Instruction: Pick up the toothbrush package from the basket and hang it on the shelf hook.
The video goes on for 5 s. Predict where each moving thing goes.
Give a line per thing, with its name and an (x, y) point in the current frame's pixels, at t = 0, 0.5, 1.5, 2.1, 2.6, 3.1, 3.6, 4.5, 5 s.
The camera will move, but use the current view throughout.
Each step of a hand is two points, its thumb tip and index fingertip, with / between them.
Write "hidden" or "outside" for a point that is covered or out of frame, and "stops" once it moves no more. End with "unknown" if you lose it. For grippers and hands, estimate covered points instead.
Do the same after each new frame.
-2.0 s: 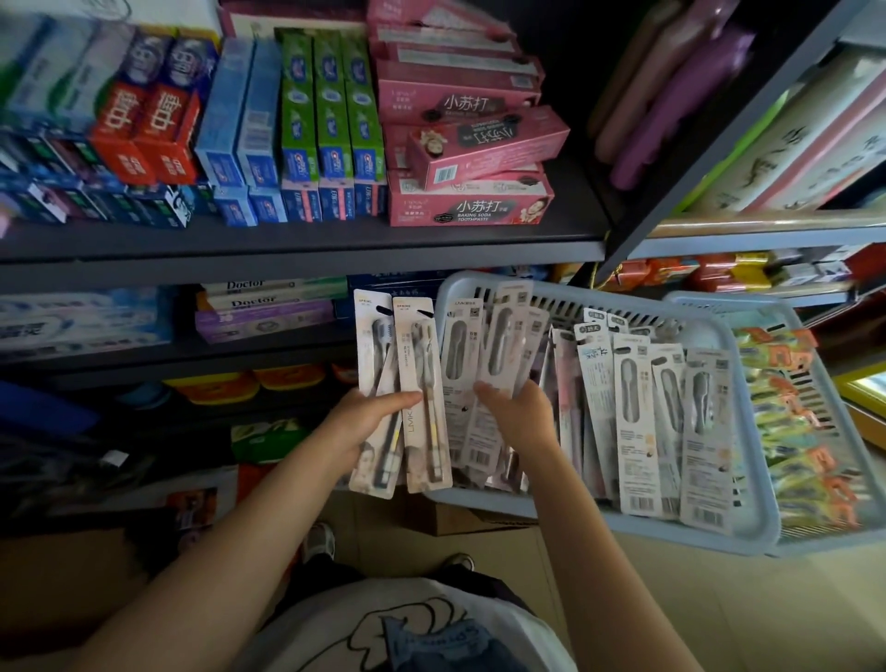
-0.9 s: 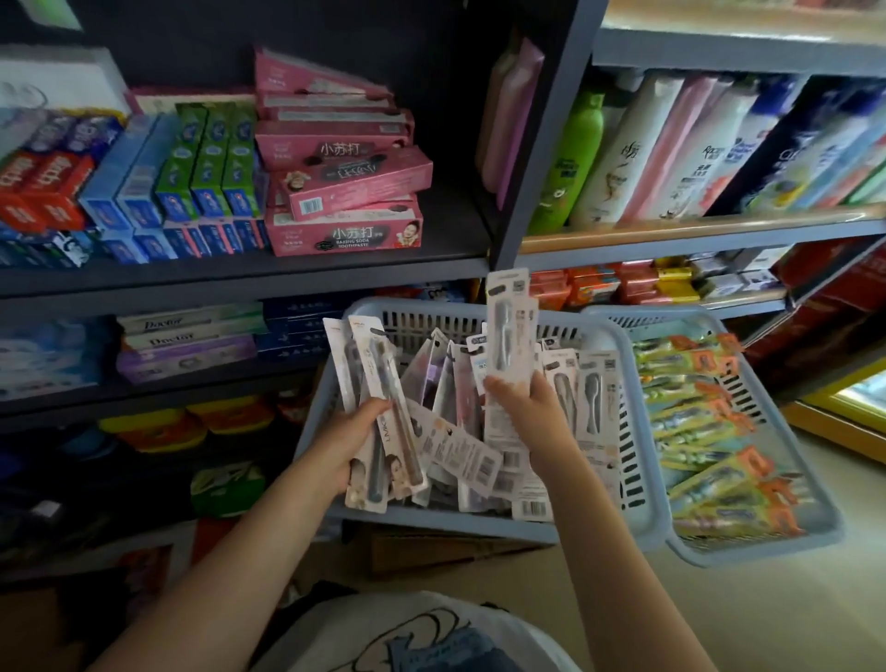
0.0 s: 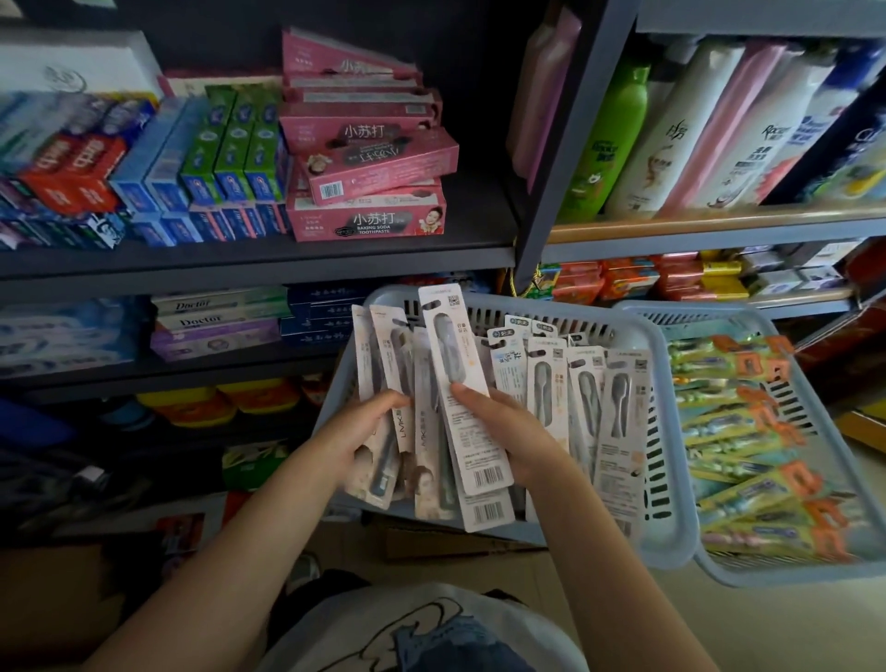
beige toothbrush package, dark grey brush: (464, 388) (459, 358) (318, 321) outside outside outside outside outside outside
beige toothbrush package, blue brush: hidden hidden (268, 357) outside hidden hidden hidden hidden hidden
beige toothbrush package, grey brush: (368, 388) (381, 355) (240, 317) outside outside outside outside outside outside
beige toothbrush package, blue and yellow brush: (392, 395) (409, 403) hidden hidden hidden hidden hidden hidden hidden
left hand: (412, 397)/(416, 397) (438, 406)/(433, 390) (328, 321)/(339, 320) outside/(3, 160) outside outside outside outside outside
right hand: (451, 391)/(444, 398) (445, 362)/(442, 360) (343, 305)/(319, 311) outside outside outside outside outside outside

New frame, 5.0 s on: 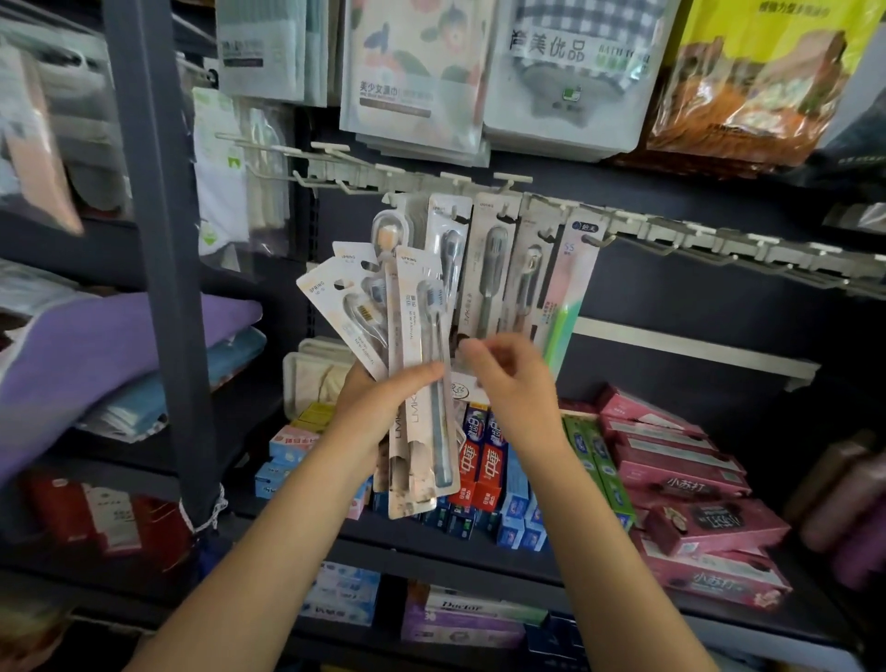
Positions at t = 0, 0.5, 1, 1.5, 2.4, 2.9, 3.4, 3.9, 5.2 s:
beige toothbrush package, blue brush: (426, 371) (506, 351) (544, 334) (561, 323) (530, 290) stops
beige toothbrush package, grey-green brush: hidden (455, 439) (467, 402) (464, 396) (437, 408) (451, 375) (494, 320) (517, 281) (489, 271)
beige toothbrush package, grey brush: (353, 321) (403, 327) (399, 324) (400, 323) (378, 346) (370, 341) (384, 365) (382, 352) (406, 348)
beige toothbrush package, light blue brush: hidden (406, 267) (396, 255) (395, 258) (368, 280) (370, 278) (358, 276) (355, 265) (384, 273)
beige toothbrush package, blue and yellow brush: hidden (447, 297) (439, 292) (437, 295) (411, 309) (408, 316) (408, 335) (407, 323) (421, 362)
left hand: (451, 362)/(428, 338) (481, 373)/(466, 346) (477, 360)/(460, 336) (475, 357)/(457, 331) (449, 371)/(430, 347) (436, 351)/(427, 337) (427, 355)/(429, 354) (424, 346)/(424, 341) (450, 357)/(440, 346)
right hand: (464, 343)/(476, 342) (502, 364)/(499, 360) (539, 337)/(530, 349) (555, 331)/(550, 352) (505, 358)/(508, 361) (450, 374)/(466, 366) (493, 304)/(505, 297) (524, 285)/(536, 266) (444, 381)/(466, 389)

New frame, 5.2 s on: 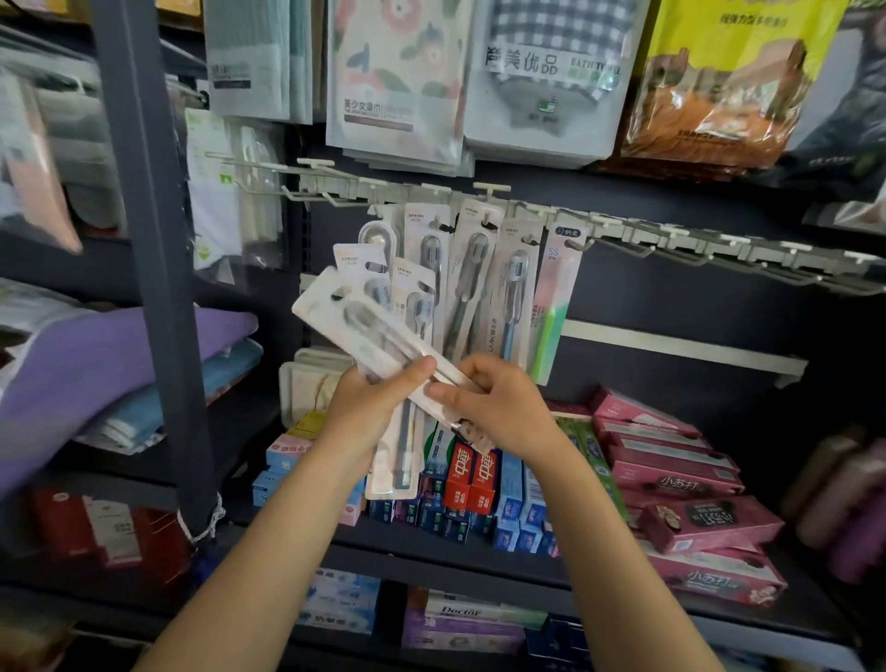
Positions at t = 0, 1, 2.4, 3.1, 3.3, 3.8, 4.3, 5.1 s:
beige toothbrush package, grey brush: (392, 353) (434, 306) (432, 237) hidden hidden hidden hidden hidden
beige toothbrush package, light blue brush: (367, 281) (301, 318) (424, 337) (428, 298) (426, 296) (430, 280) stops
beige toothbrush package, blue and yellow brush: (408, 367) (361, 376) (358, 363) (359, 368) (374, 369) (425, 354) (471, 331) (489, 302)
left hand: (436, 361)/(426, 351) (357, 341)/(371, 337) (363, 337)/(371, 325) (364, 339)/(372, 332) (380, 348)/(388, 340) (431, 337)/(436, 334) (462, 359)/(473, 351) (489, 343)/(490, 333)
right hand: (431, 384)/(453, 393) (446, 312)/(449, 342) (442, 354)/(437, 354) (441, 319)/(445, 349) (434, 314)/(451, 348) (438, 378)/(431, 394) (491, 340)/(482, 351) (509, 325)/(513, 344)

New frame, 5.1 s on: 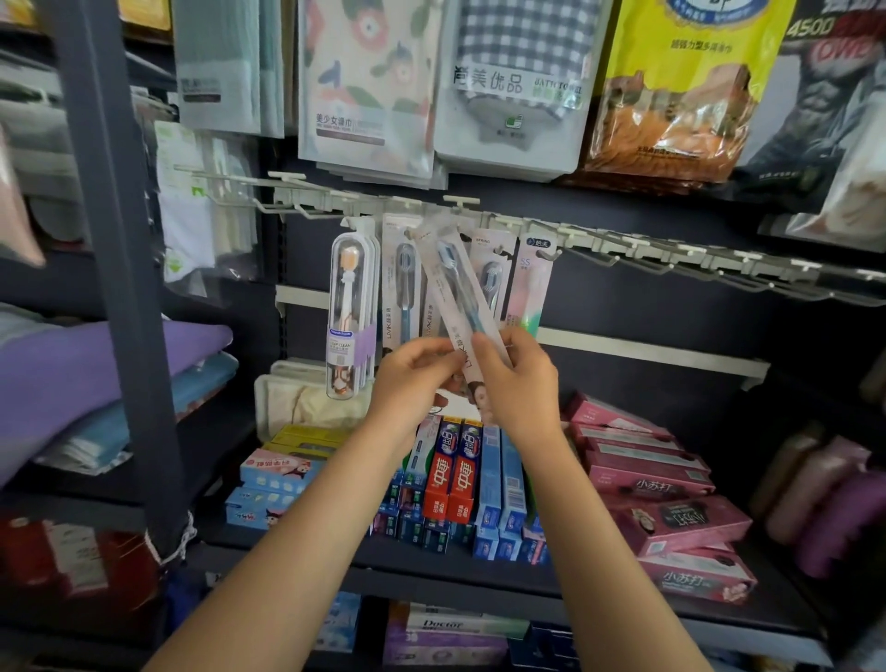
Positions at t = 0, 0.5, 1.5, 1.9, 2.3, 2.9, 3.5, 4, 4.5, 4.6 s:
left hand: (462, 352)/(463, 343) (435, 344)/(432, 332) (568, 599)/(572, 610) outside outside outside outside outside outside outside
right hand: (481, 334)/(486, 352) (464, 374)/(460, 392) (621, 640)/(620, 662) outside outside outside outside outside outside outside

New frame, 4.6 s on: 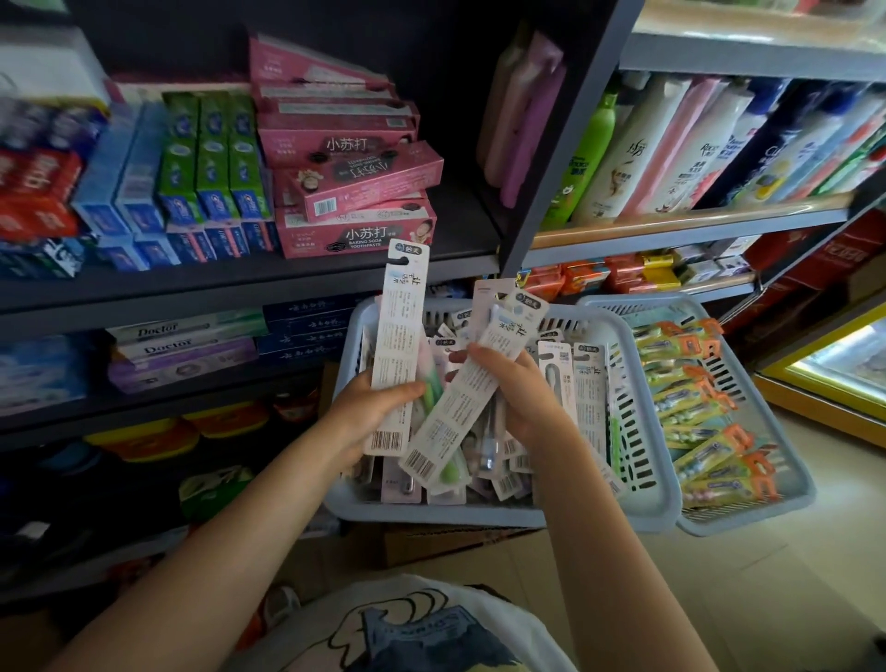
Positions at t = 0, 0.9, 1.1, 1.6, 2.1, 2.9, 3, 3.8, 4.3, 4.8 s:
beige toothbrush package, charcoal brush: (489, 305) hidden hidden (492, 369) (400, 267) outside outside outside outside outside
pink-green toothbrush package, teal brush: (472, 388) (471, 377) (477, 378) (479, 361) (373, 231) hidden hidden hidden hidden hidden
pink-green toothbrush package, green brush: (435, 395) (441, 418) (432, 427) hidden hidden hidden hidden hidden hidden hidden
pink-green toothbrush package, pink brush: (396, 346) (437, 341) (438, 340) (403, 347) (263, 238) outside outside outside outside outside
left hand: (426, 389)/(420, 373) (467, 373)/(462, 354) (473, 388)/(455, 356) (441, 356)/(440, 352) (329, 253)/(325, 242) outside outside outside outside outside
right hand: (468, 352)/(467, 350) (471, 294)/(469, 348) (486, 294)/(455, 335) (473, 350)/(466, 347) (393, 271)/(376, 261) outside outside outside outside outside

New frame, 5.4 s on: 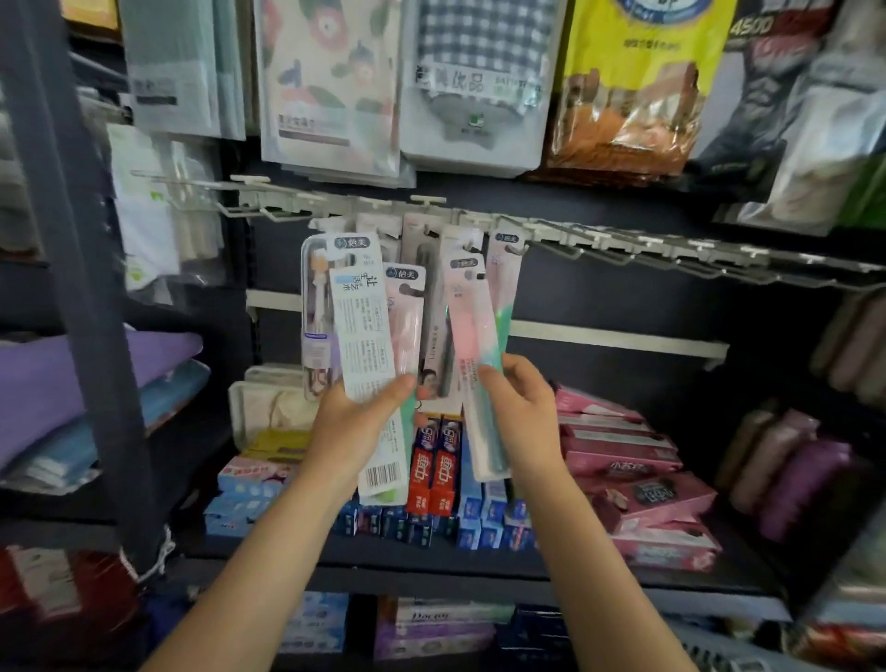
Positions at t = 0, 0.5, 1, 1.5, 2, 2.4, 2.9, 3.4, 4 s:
pink-green toothbrush package, teal brush: (478, 363) (550, 335) (568, 310) (549, 323) (580, 305) (580, 305) (580, 305) (580, 305) hidden
pink-green toothbrush package, green brush: (406, 346) (468, 348) (474, 346) (487, 351) (503, 379) (545, 364) (538, 343) (521, 333) (522, 279)
pink-green toothbrush package, pink brush: (368, 360) (431, 347) (434, 350) (449, 350) (445, 355) (452, 358) (444, 357) (442, 364) (479, 372)
left hand: (413, 378)/(409, 364) (475, 358)/(462, 343) (478, 358)/(462, 337) (490, 358)/(476, 342) (493, 369)/(476, 359) (497, 371)/(491, 373) (488, 368)/(479, 372) (469, 360)/(479, 375) (472, 379)/(480, 369)
right hand: (481, 368)/(475, 366) (527, 337)/(521, 339) (546, 336)/(544, 348) (531, 330)/(527, 351) (496, 389)/(494, 384) (538, 367)/(531, 356) (534, 330)/(527, 331) (521, 331)/(514, 344) (497, 377)/(487, 380)

